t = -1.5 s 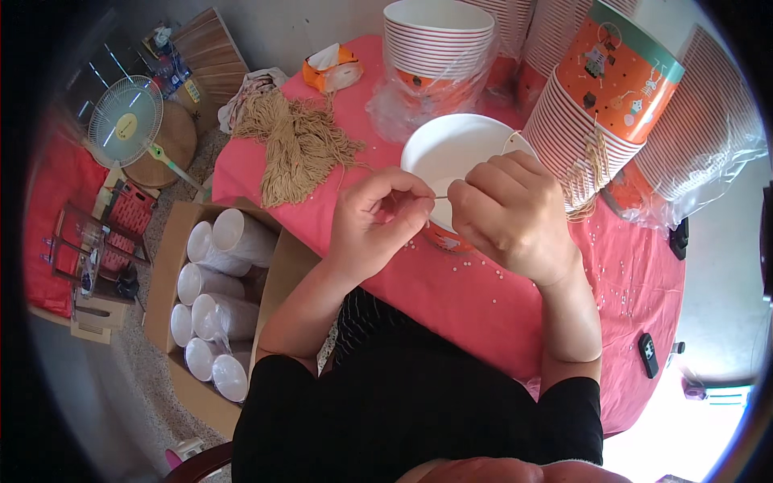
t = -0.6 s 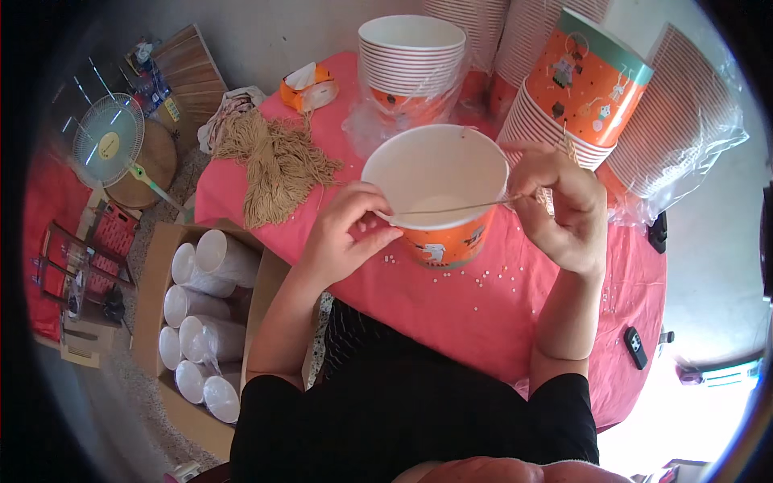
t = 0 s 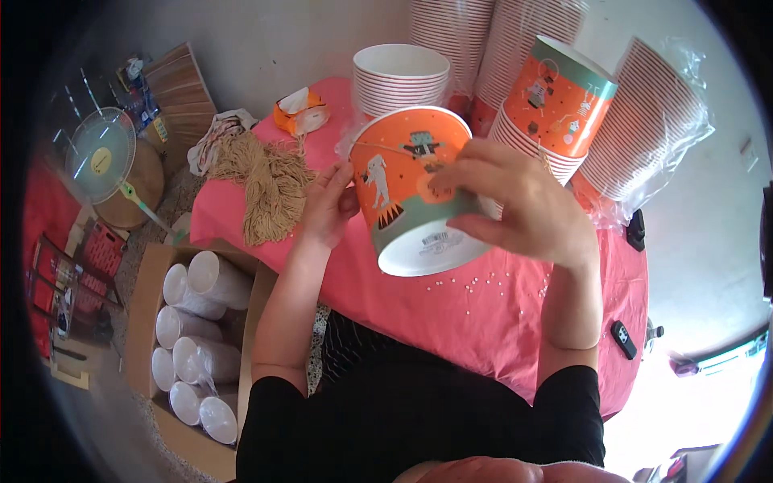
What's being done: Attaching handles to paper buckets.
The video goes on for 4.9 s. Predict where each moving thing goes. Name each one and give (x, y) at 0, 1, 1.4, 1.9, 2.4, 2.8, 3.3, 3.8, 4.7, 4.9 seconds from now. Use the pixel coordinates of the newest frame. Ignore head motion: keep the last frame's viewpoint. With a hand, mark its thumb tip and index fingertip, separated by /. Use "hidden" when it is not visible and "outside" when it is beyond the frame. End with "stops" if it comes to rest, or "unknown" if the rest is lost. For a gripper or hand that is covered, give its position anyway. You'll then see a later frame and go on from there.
orange paper bucket: (420, 191) (564, 89) (560, 102) (562, 102) (554, 99) stops
orange paper bucket: (401, 62) (401, 62) (401, 62) (401, 62) (401, 62) (393, 63) (383, 54) (420, 65) (417, 209) (418, 207)
piece of tan twine: (399, 151) (587, 123) (586, 136) hidden hidden hidden hidden hidden hidden hidden
left hand: (345, 165)/(356, 163) (409, 209)/(412, 204) (415, 216)/(417, 210) (410, 214)/(413, 209) (417, 218)/(418, 209) (420, 217)/(421, 211) (422, 217)/(423, 210) (377, 177)/(379, 169) (370, 227)/(383, 171) (374, 231)/(372, 172)
right hand: (466, 223)/(448, 183) (614, 53)/(606, 64) (605, 61)/(598, 71) (616, 68)/(609, 69) (465, 70)/(458, 57) (423, 80)/(420, 75) (412, 51)/(416, 47) (517, 23)/(509, 12) (486, 153)/(470, 146) (489, 147)/(475, 140)

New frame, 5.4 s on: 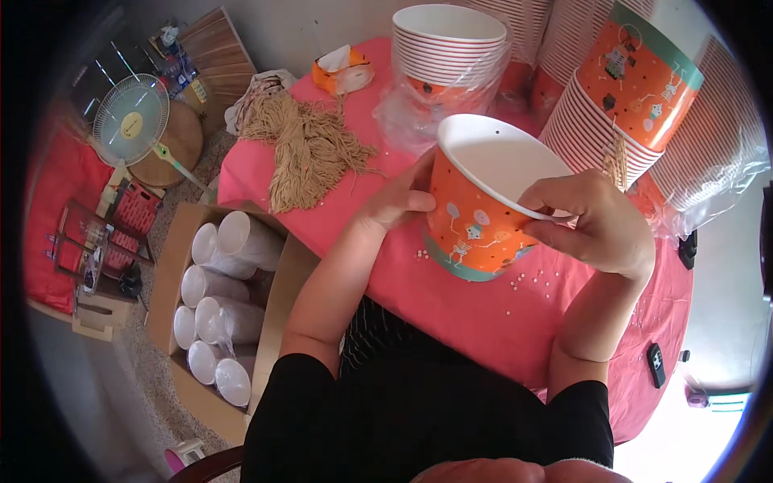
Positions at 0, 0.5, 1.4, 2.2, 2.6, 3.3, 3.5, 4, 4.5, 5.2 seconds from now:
orange paper bucket: (495, 199) (495, 195) (489, 206) (491, 205) (492, 205) (502, 215) stops
piece of tan twine: hidden hidden (391, 235) (381, 220) (445, 244) (530, 229) (512, 255) (476, 254) (456, 249) (461, 265)
left hand: (435, 198)/(454, 140) (351, 182)/(359, 175) (453, 294)/(451, 288) (453, 249)/(445, 245) (457, 247)/(445, 240) (401, 265)/(408, 249) (391, 278)/(407, 268) (421, 261)/(425, 247) (412, 251)/(416, 242) (453, 260)/(455, 245)
right hand: (530, 239)/(521, 216) (480, 251)/(476, 219) (501, 264)/(489, 249) (480, 234)/(472, 231) (475, 237)/(473, 234) (740, 177)/(732, 150) unknown

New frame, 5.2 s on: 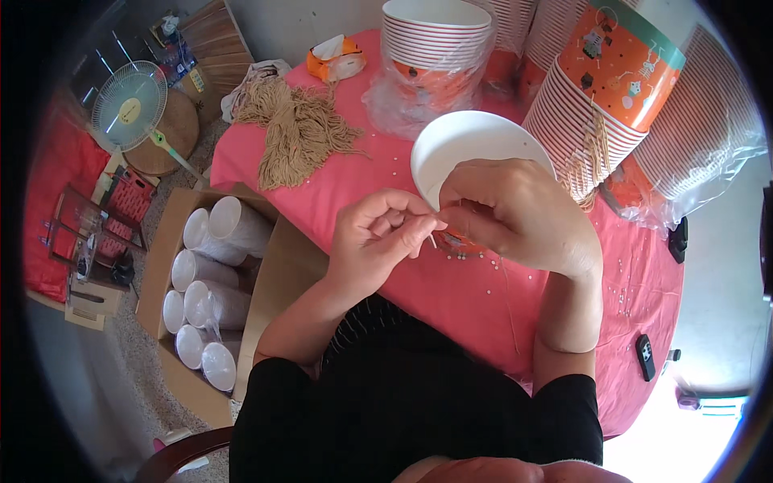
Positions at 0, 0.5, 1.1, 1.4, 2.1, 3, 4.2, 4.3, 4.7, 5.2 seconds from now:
piece of tan twine: (435, 229) (461, 209) (448, 200) (473, 220) (463, 177) (462, 244) (453, 248) (458, 249) (454, 246) (460, 255)
left hand: (428, 225)/(431, 211) (412, 200)/(414, 191) (444, 228)/(447, 220) (424, 199)/(433, 196) (426, 201)/(429, 192) (427, 210)/(429, 199) (412, 189)/(411, 188) (412, 190)/(412, 190) (409, 194)/(415, 190) (405, 198)/(411, 183)
right hand: (454, 219)/(464, 209) (489, 214)/(493, 211) (461, 174)/(458, 165) (474, 160)/(471, 147) (479, 173)/(480, 165) (443, 196)/(448, 190) (426, 204)/(430, 189) (431, 200)/(432, 187) (436, 192)/(433, 179) (431, 192)/(435, 181)

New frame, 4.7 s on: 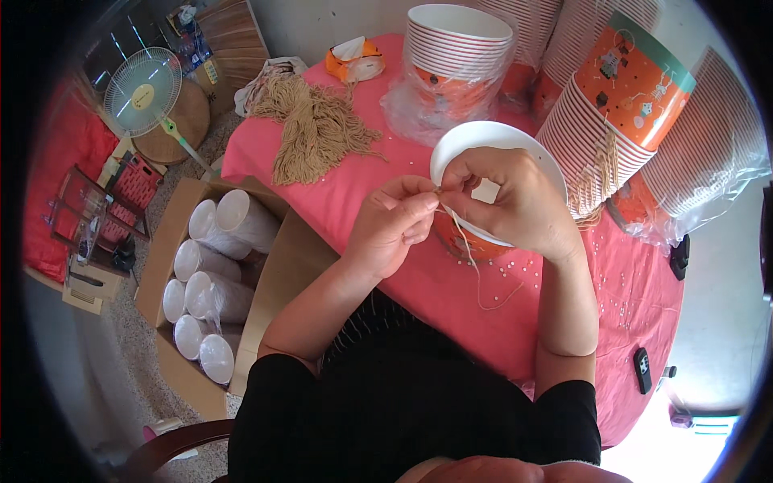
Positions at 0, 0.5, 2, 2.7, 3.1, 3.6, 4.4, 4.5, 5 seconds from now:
piece of tan twine: (469, 251) (474, 260) (464, 245) (474, 238) (467, 239) (473, 235) (474, 242) (474, 240) (480, 235)
left hand: (427, 198)/(433, 194) (424, 201)/(430, 187) (433, 196)/(439, 188) (434, 200)/(438, 196) (438, 203)/(441, 195) (435, 207)/(440, 196) (434, 195)/(437, 179) stops
right hand: (455, 198)/(453, 185) (450, 197)/(455, 186) (467, 195)/(465, 183) (474, 192)/(475, 184) (480, 190)/(480, 184) (488, 184)/(487, 179) (458, 201)/(461, 189) (462, 200)/(466, 189) (484, 180)/(483, 175)

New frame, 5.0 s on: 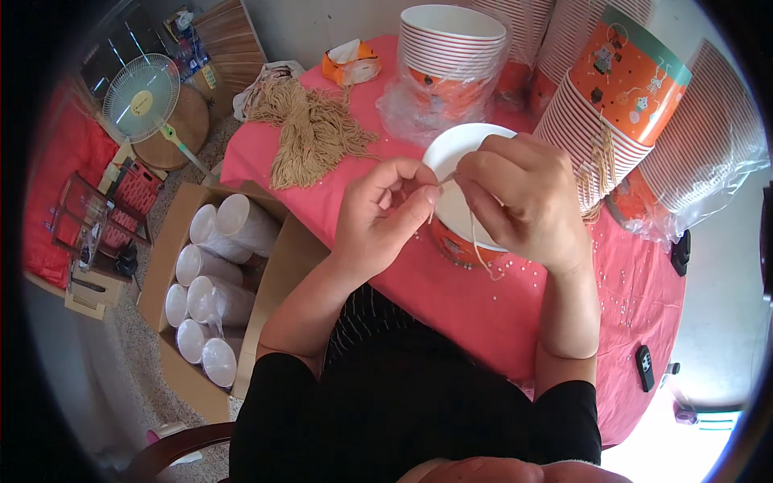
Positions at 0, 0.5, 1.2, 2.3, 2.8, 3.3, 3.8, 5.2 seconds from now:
orange paper bucket: (482, 190) (482, 190) (483, 203) (461, 188) (461, 188) (461, 188) (469, 166) (477, 141)
piece of tan twine: (473, 235) (515, 163) (538, 135) (481, 150) (447, 179) (441, 200) (459, 166) (464, 129)
left hand: (433, 196)/(435, 182) (437, 207)/(435, 201) (418, 166)/(418, 150) (408, 197)/(417, 182) (437, 192)/(440, 188) (436, 219)/(436, 206) (435, 228)/(443, 216) (412, 237)/(431, 227)
right hand: (477, 180)/(475, 174) (557, 141)/(566, 145) (610, 142)/(592, 143) (556, 110)/(546, 101) (455, 198)/(439, 166) (478, 191)/(477, 184) (489, 212)/(483, 207) (480, 230)/(478, 228)

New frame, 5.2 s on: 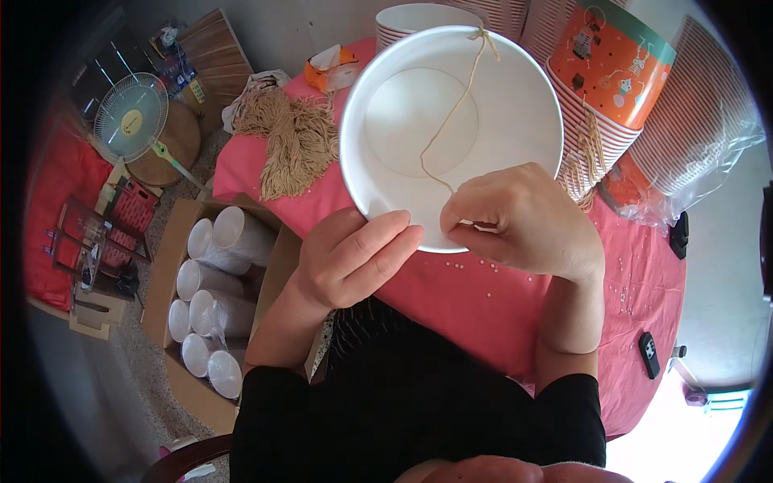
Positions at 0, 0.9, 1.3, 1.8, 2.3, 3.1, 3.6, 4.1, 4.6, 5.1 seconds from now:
orange paper bucket: (449, 139) (455, 165) (445, 166) stops
piece of tan twine: (441, 128) (474, 143) (440, 193) (424, 178) (424, 181) (429, 185) (433, 167) (418, 186) (420, 190) (421, 195)
left hand: (397, 240)/(413, 229) (424, 213)/(413, 200) (394, 195)/(389, 189) (391, 180)/(387, 150) (404, 188)/(407, 181) (411, 181)/(413, 180) (408, 188)/(411, 178) (411, 197)/(417, 192) (420, 203)/(416, 193) (416, 197)/(413, 189)
right hand: (464, 228)/(462, 226) (450, 218)/(443, 207) (459, 199)/(449, 189) (448, 187)/(437, 171) (452, 174)/(446, 170) (451, 166)/(446, 153) (460, 166)/(462, 158) (429, 184)/(430, 178) (428, 190)/(429, 187) (424, 184)/(426, 198)

